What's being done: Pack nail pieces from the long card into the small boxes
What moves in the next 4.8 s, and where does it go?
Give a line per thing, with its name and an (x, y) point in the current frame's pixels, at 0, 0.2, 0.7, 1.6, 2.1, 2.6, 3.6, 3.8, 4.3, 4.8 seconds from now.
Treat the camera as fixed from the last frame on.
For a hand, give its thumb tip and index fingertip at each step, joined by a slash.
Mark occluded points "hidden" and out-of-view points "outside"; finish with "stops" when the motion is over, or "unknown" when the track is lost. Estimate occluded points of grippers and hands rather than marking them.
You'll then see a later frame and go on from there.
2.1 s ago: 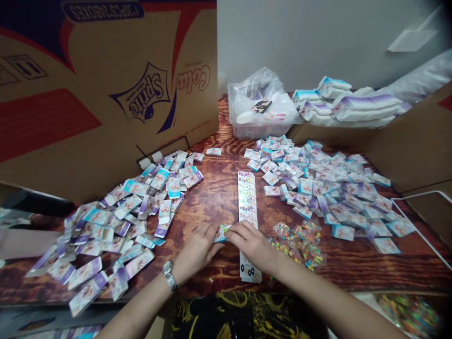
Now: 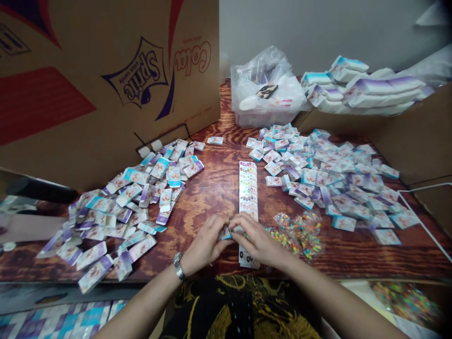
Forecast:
small blue and white box: (227, 234) (228, 232) (228, 224) (229, 224) (231, 228) (266, 195) hidden hidden hidden hidden
long nail sticker card: (249, 209) (249, 209) (249, 209) (249, 209) (249, 209) (249, 209) (243, 222) (246, 217) (237, 218) (245, 227)
left hand: (232, 239)/(233, 230) (227, 237)/(234, 226) (223, 230)/(230, 215) (226, 229)/(225, 208) (226, 229)/(225, 206) (239, 232)/(236, 206) (241, 227)/(236, 209) (237, 218)/(237, 223) (237, 220)/(239, 215) (239, 225)/(238, 220)
right hand: (235, 233)/(232, 229) (234, 230)/(235, 216) (232, 222)/(231, 220) (236, 227)/(233, 218) (237, 231)/(231, 222) (272, 199)/(268, 191) (251, 212)/(244, 212) (257, 204)/(248, 203) (239, 221)/(236, 217) (240, 236)/(232, 231)

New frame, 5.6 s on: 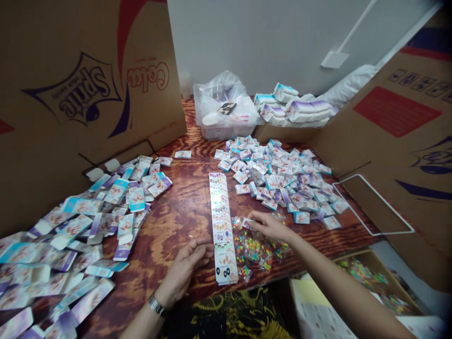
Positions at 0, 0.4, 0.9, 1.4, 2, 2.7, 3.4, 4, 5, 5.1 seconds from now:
long nail sticker card: (246, 222) (237, 223) (247, 207) (234, 199) (238, 200) (204, 215) hidden hidden hidden hidden
small purple and white box: hidden hidden hidden hidden (150, 184) (191, 226) (196, 236) (205, 234) stops
small clear bag of colorful pieces: hidden hidden (239, 220) (239, 220) (239, 220) (208, 219) (207, 224) (209, 222) hidden hidden
left hand: (207, 246)/(210, 241) (206, 246)/(208, 242) (202, 244)/(204, 240) (202, 245)/(205, 241) (164, 191)/(169, 183) (184, 216)/(193, 217) (193, 223)/(198, 227) (209, 246)/(205, 223) (203, 245)/(205, 224) (204, 243)/(202, 221)
right hand: (249, 220)/(249, 223) (238, 223)/(238, 223) (246, 205)/(246, 210) (237, 200)/(236, 200) (238, 202)/(238, 200) (216, 216)/(207, 215) (216, 231)/(204, 230) (210, 224)/(211, 220) (211, 230)/(207, 227) (210, 229)/(207, 226)

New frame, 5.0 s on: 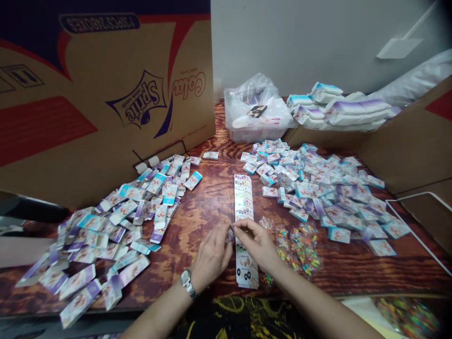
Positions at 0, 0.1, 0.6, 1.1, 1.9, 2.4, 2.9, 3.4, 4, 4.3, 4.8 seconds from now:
long nail sticker card: (244, 215) (244, 215) (244, 215) (244, 215) (244, 215) (244, 228) (230, 239) (240, 236) (272, 219) (269, 222) (265, 215)
left hand: (227, 243)/(231, 223) (228, 242)/(228, 220) (228, 240)/(227, 218) (225, 241)/(231, 219) (244, 255)/(246, 238) (242, 249)/(238, 225) (230, 226)/(232, 228) (236, 235)/(239, 229) (238, 243)/(239, 229) (235, 239)/(237, 230) (207, 201)/(208, 192)
right hand: (236, 230)/(232, 227) (236, 229)/(233, 225) (237, 233)/(231, 222) (238, 238)/(235, 228) (258, 206)/(259, 192) (243, 224)/(237, 220) (241, 246)/(230, 248) (237, 229)/(231, 223) (263, 227)/(262, 222) (264, 227)/(265, 224) (267, 222)/(268, 218)

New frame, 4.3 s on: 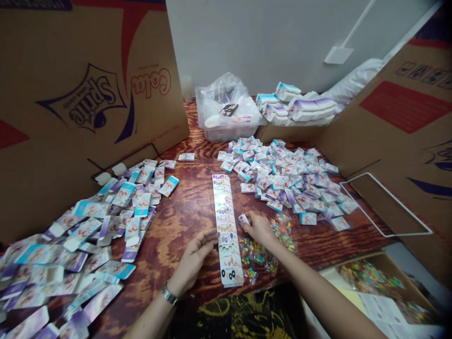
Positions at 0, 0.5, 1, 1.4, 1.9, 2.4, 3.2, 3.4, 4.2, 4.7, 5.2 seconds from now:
long nail sticker card: (244, 220) (235, 216) (245, 203) (245, 208) (243, 219) (232, 243) hidden hidden hidden hidden hidden
small clear bag of colorful pieces: hidden (244, 220) (244, 217) (244, 217) (245, 226) (239, 218) (227, 232) (229, 229) hidden hidden hidden
small blue and white box: (169, 186) (169, 186) (181, 188) (218, 224) (235, 236) (216, 239) (217, 244) (221, 241) stops
left hand: (215, 241)/(217, 231) (185, 206)/(185, 196) (186, 195)/(186, 186) (220, 227)/(223, 216) (234, 240)/(240, 222) (211, 227)/(221, 230) (212, 229)/(221, 227) (222, 245)/(222, 228) (220, 249)/(222, 226) (218, 245)/(222, 224) (219, 247)/(222, 230)
right hand: (244, 223)/(245, 220) (245, 218)/(246, 214) (248, 208)/(248, 206) (248, 209)/(248, 206) (241, 216)/(239, 209) (248, 223)/(241, 223) (235, 236)/(228, 233) (232, 230)/(230, 224) (227, 234)/(223, 232) (226, 233)/(224, 232) (226, 232)/(224, 221)

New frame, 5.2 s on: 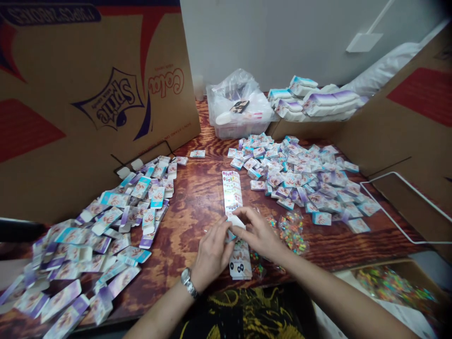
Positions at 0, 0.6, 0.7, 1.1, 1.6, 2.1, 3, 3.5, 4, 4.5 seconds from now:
small blue and white box: (232, 234) (230, 231) (230, 232) (229, 232) (228, 236) (290, 172) hidden hidden hidden hidden
long nail sticker card: (233, 207) (233, 207) (233, 207) (233, 207) (233, 207) (233, 207) (233, 207) (233, 222) (225, 249) (230, 247)
bunch of small blue and purple boxes: (148, 190) (148, 190) (148, 190) (148, 190) (148, 190) (148, 190) (185, 208) (179, 215) stops
left hand: (229, 239)/(232, 223) (225, 238)/(230, 222) (226, 239)/(229, 222) (227, 238)/(227, 216) (226, 237)/(222, 213) (198, 210)/(190, 191) (199, 203)/(200, 190) (222, 234)/(225, 222) (224, 222)/(235, 226) (237, 243)/(240, 229)
right hand: (236, 226)/(234, 215) (235, 226)/(230, 223) (233, 227)/(229, 221) (235, 228)/(227, 226) (234, 239)/(225, 227) (286, 181)/(285, 182) (233, 207)/(229, 191) (234, 222)/(227, 206) (245, 256)/(232, 255) (242, 219)/(233, 214)

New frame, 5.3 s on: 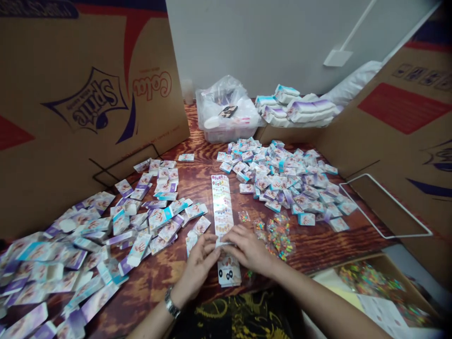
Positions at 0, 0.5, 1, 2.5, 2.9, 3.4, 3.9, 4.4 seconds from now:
long nail sticker card: (223, 242) (242, 215) (244, 213) hidden hidden hidden hidden hidden
small blue and white box: (191, 243) (191, 243) (194, 250) (203, 256) (201, 251) (207, 244) stops
left hand: (221, 248)/(220, 239) (214, 245)/(214, 240) (197, 234)/(198, 225) (207, 264)/(211, 236) (208, 258)/(209, 235) (203, 253)/(208, 232) stops
right hand: (226, 243)/(224, 240) (236, 212)/(229, 212) (246, 215)/(247, 213) (218, 255)/(213, 256) (221, 256)/(208, 252) (216, 242)/(215, 239) (215, 243)/(215, 244) (215, 245)/(215, 244)

